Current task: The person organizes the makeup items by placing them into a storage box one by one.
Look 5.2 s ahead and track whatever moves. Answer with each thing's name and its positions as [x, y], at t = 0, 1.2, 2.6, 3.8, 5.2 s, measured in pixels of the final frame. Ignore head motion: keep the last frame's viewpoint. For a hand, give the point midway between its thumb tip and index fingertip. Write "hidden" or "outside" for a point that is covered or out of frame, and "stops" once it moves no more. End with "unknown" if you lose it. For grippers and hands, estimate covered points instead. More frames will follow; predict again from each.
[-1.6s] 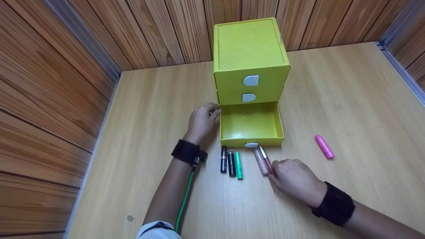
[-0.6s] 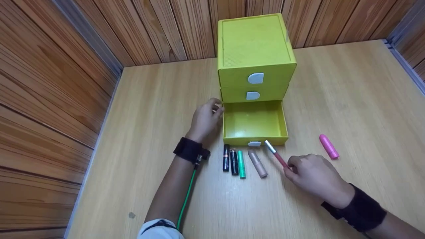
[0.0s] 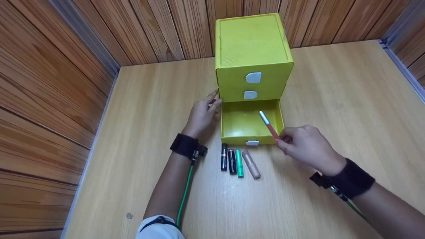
slim red lip pencil with silver cap: [270, 126] [234, 123] [224, 125] stops
right hand: [281, 142] [240, 128] [235, 133] [309, 125] [322, 146]

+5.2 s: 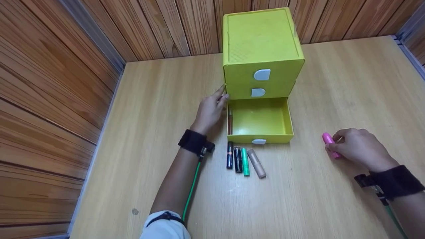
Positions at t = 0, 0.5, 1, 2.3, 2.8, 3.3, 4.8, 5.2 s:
pink lip balm tube: [331, 145] [328, 137] [311, 126] [250, 120] [242, 124] [238, 125] stops
right hand: [330, 146] [329, 138] [311, 126] [251, 119] [243, 119] [240, 128] [242, 118] unknown

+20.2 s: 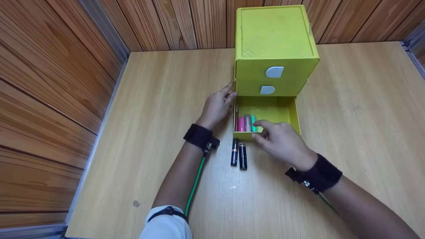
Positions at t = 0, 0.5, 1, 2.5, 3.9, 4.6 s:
black lipstick with gold trim: [243, 157] [243, 157] [243, 157] [254, 153] [263, 116] [262, 122]
right hand: [256, 132] [247, 147] [244, 149] [252, 146] [264, 109] [263, 117]

